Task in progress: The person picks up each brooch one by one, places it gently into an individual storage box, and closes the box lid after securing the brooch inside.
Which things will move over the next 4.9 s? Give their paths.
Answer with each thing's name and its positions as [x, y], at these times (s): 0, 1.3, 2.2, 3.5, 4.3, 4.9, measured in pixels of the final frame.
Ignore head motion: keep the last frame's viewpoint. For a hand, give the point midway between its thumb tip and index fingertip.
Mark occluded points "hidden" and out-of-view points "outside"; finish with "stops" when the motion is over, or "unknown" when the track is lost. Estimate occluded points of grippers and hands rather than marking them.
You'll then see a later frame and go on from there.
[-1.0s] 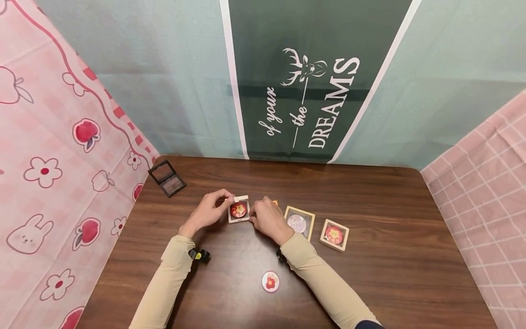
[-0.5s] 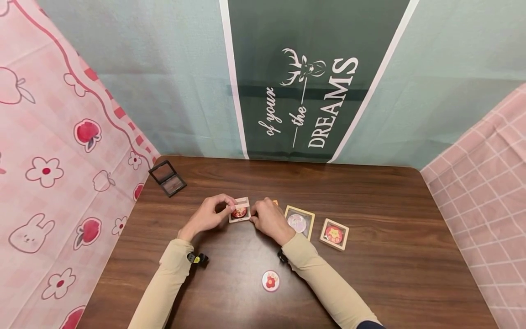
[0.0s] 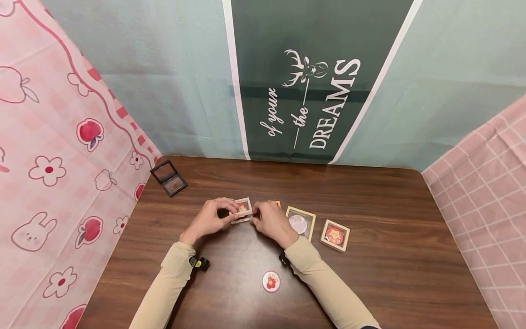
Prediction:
left hand: [242, 218] [243, 224] [244, 223] [200, 189] [161, 182] [162, 180]
right hand: [256, 219] [254, 217] [254, 217] [259, 258] [270, 278] [272, 280]

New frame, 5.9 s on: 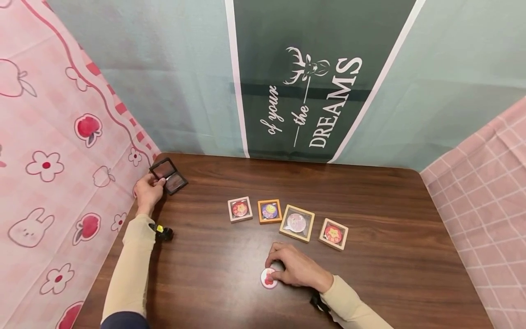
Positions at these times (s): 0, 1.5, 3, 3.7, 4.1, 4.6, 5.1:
black-framed hinged display box: [170, 177] [177, 188] [188, 200] [197, 207] [204, 216] [212, 226] [221, 234]
round white brooch with red flower: [270, 278] [270, 279] [269, 275] [269, 275] [270, 275] [268, 269] [261, 260]
left hand: [163, 180] [171, 189] [184, 199] [192, 206] [200, 214] [207, 224] [217, 230]
right hand: [272, 278] [273, 277] [273, 273] [274, 273] [274, 273] [274, 265] [267, 256]

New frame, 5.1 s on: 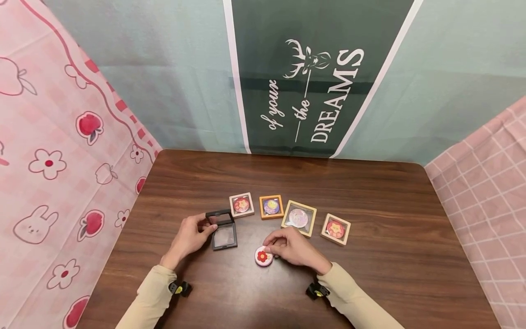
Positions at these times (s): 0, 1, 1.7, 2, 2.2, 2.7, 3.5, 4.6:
black-framed hinged display box: [223, 230] [246, 231] [254, 229] stops
round white brooch with red flower: [263, 256] [262, 242] [258, 236] [256, 234] stops
left hand: [219, 226] [243, 227] [250, 227] [250, 227] [250, 226] [249, 225] [247, 225] [250, 217]
right hand: [269, 251] [269, 240] [265, 232] [264, 230] [263, 230] [264, 231] [259, 237] [266, 240]

